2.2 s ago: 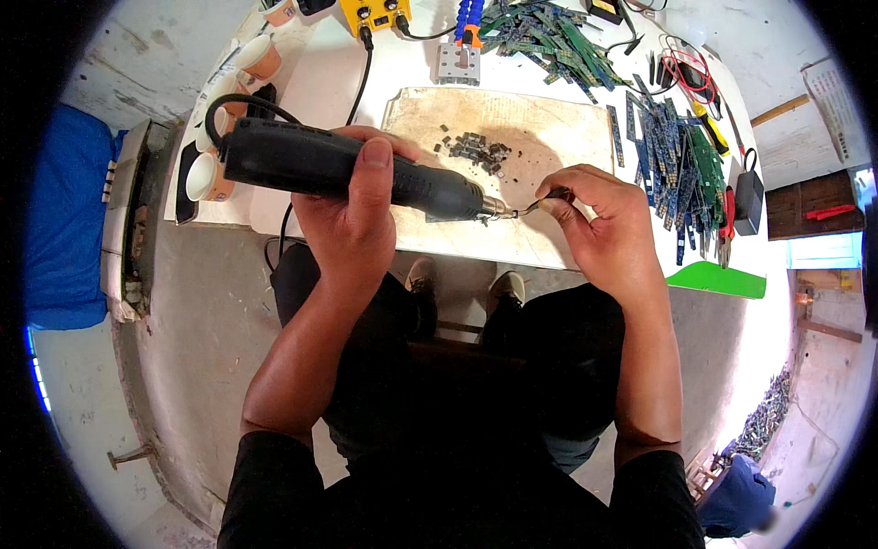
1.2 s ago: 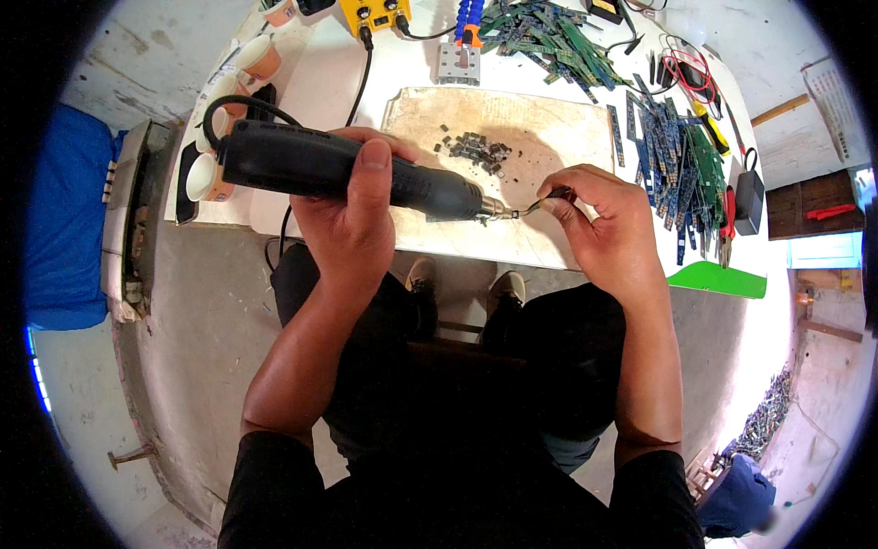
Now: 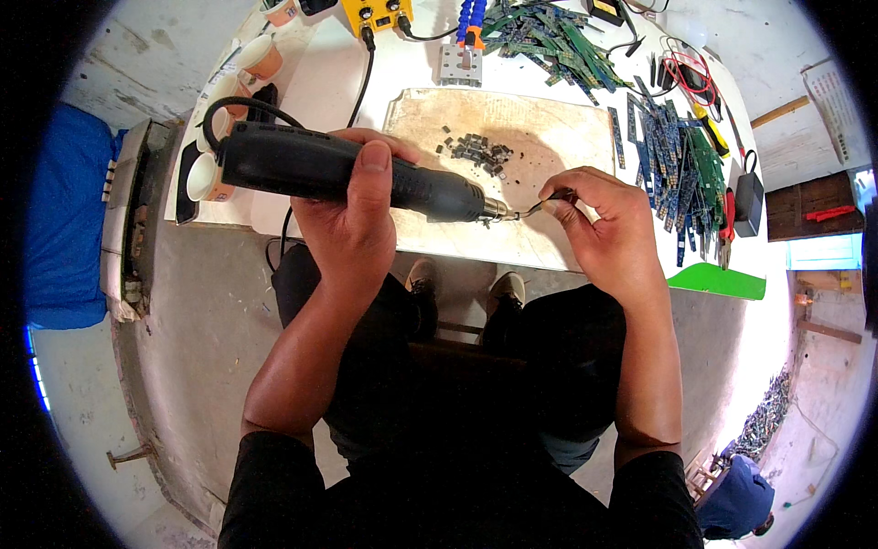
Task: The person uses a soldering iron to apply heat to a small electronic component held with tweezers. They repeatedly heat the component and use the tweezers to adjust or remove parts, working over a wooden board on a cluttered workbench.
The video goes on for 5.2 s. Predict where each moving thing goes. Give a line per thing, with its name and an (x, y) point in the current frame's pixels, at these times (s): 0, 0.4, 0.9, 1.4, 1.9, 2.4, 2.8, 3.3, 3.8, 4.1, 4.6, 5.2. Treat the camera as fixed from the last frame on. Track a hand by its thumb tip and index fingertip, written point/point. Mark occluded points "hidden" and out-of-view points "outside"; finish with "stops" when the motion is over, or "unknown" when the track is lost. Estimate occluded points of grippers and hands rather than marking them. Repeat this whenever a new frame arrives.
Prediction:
black hot air gun: (364, 173) (363, 171) (365, 171) (367, 172) (364, 170) (339, 169) (315, 165) (305, 160) (290, 157) (285, 158) (287, 158) (293, 155)
black curved tweezers: (558, 195) (557, 194) (557, 194) (557, 193) (562, 193) (559, 161) (532, 203) (524, 205) (525, 206) (548, 197) (533, 196) (526, 211)
narrow blue circuit board strip: (479, 218) (479, 218) (479, 218) (479, 218) (479, 218) (479, 218) (466, 218) (467, 219) (469, 213) (474, 205) (475, 205) (476, 197)
right hand: (556, 208)/(553, 191) (556, 207)/(553, 191) (555, 207)/(552, 192) (555, 207)/(553, 190) (558, 206)/(556, 190) (557, 171)/(557, 157) (527, 216)/(523, 202) (519, 214)/(514, 203) (524, 212)/(519, 200) (540, 205)/(541, 194) (524, 206)/(525, 193) (530, 214)/(525, 207)

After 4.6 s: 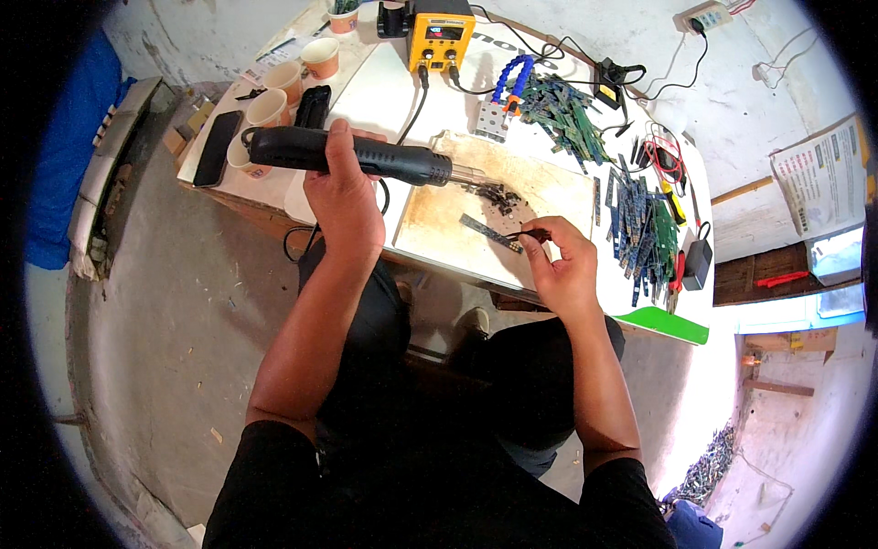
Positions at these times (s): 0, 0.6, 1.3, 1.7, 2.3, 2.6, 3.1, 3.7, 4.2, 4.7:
black curved tweezers: (535, 233) (528, 244) (524, 241) (509, 230) (487, 251) (485, 245) (489, 237) (506, 248) (596, 176) hidden
narrow blue circuit board strip: (491, 233) (492, 228) (484, 218) (484, 218) (484, 218) (484, 216) (481, 212) (506, 221) hidden hidden
right hand: (527, 240)/(530, 231) (530, 247)/(528, 241) (529, 248)/(527, 237) (522, 239)/(515, 228) (499, 256)/(496, 256) (499, 252)/(494, 255) (501, 243)/(503, 239) (519, 257)/(522, 255) (611, 156)/(611, 156) (662, 217)/(661, 215)

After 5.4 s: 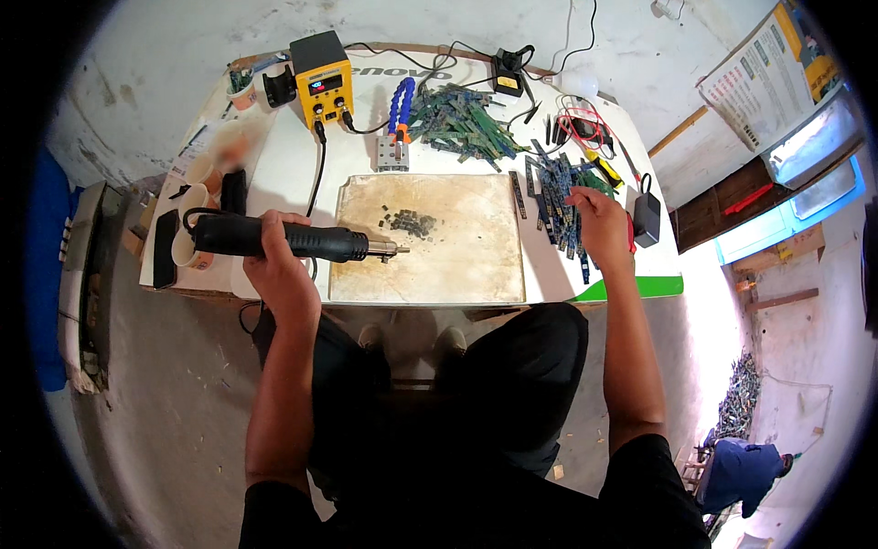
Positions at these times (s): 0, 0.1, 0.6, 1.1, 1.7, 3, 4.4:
black hot air gun: (295, 240) (294, 241) (292, 240) (281, 241) (279, 238) (283, 241) (292, 223)
left hand: (268, 214)/(294, 223) (266, 215)/(294, 225) (260, 216)/(288, 223) (251, 215)/(282, 225) (246, 214)/(269, 221) (261, 216)/(285, 226) (278, 191)/(289, 195)
right hand: (581, 197)/(573, 192) (575, 200)/(565, 192) (550, 224)/(557, 224) (501, 247)/(502, 241) (443, 266)/(452, 266) (472, 290)/(453, 272) (500, 205)/(491, 181)

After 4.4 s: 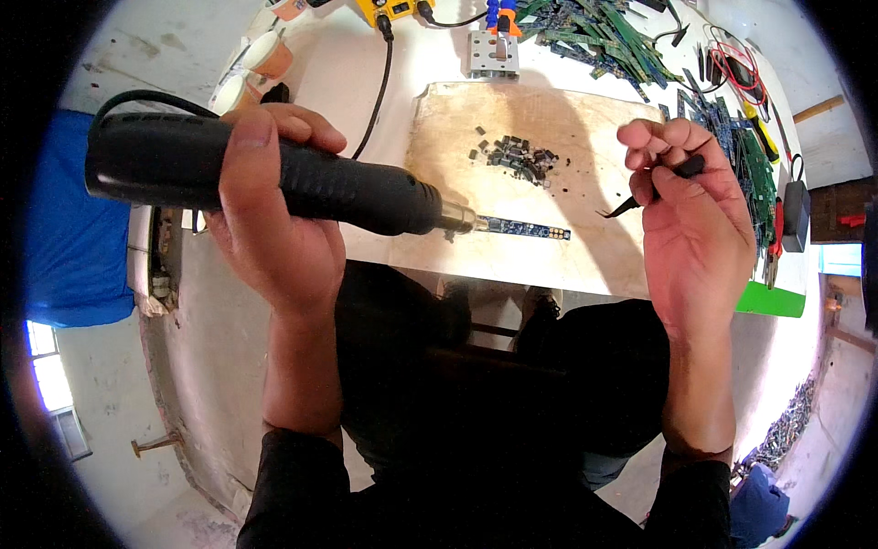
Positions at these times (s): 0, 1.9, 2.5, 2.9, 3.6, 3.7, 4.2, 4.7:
black hot air gun: (285, 181) (339, 202) (383, 203) (378, 203) (286, 199) (284, 199) (276, 190) (297, 188)
black curved tweezers: (656, 187) (655, 198) (655, 140) (656, 140) (622, 162) (617, 167) (596, 171) (585, 181)
left hand: (245, 134)/(283, 131) (344, 151)/(358, 145) (387, 155)/(394, 143) (365, 156)/(398, 146) (294, 148)/(333, 151) (294, 153)/(330, 156) (311, 140)/(323, 144) (342, 138)/(353, 143)
right hand: (669, 166)/(661, 121) (688, 146)/(646, 174) (665, 152)/(648, 123) (670, 151)/(651, 119) (641, 165)/(623, 144) (636, 166)/(623, 147) (616, 170)/(602, 158) (599, 177)/(590, 170)

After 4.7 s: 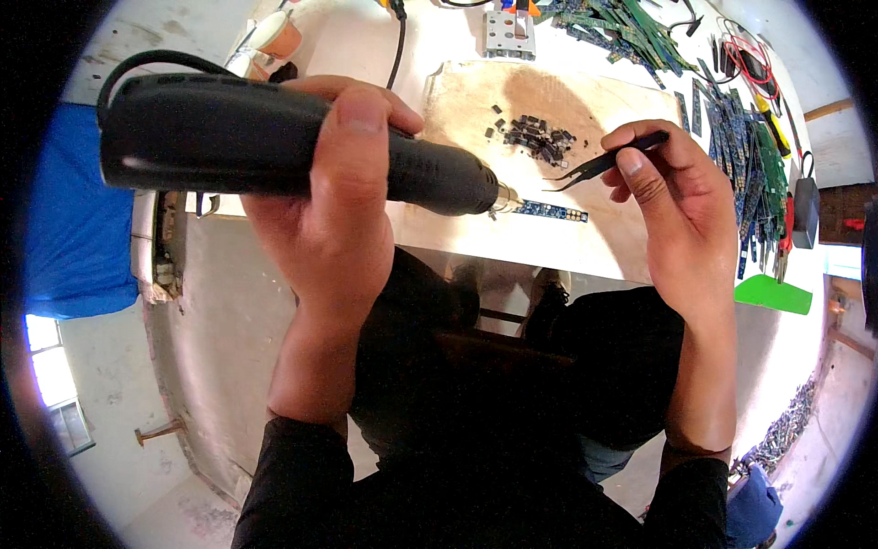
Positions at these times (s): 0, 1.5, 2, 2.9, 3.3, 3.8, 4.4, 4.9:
black hot air gun: (309, 151) (284, 147) (283, 146) (281, 144) (280, 143) (283, 144) stops
black curved tweezers: (608, 159) (578, 163) (552, 182) (540, 180) stops
left hand: (361, 97)/(372, 104) (339, 102)/(342, 103) (354, 101)/(353, 99) (340, 104)/(357, 117) (342, 106)/(356, 114) (354, 103)/(349, 98) stops
right hand: (622, 156)/(613, 148) (583, 173)/(582, 156) (558, 193)/(560, 174) (543, 196)/(543, 182) stops

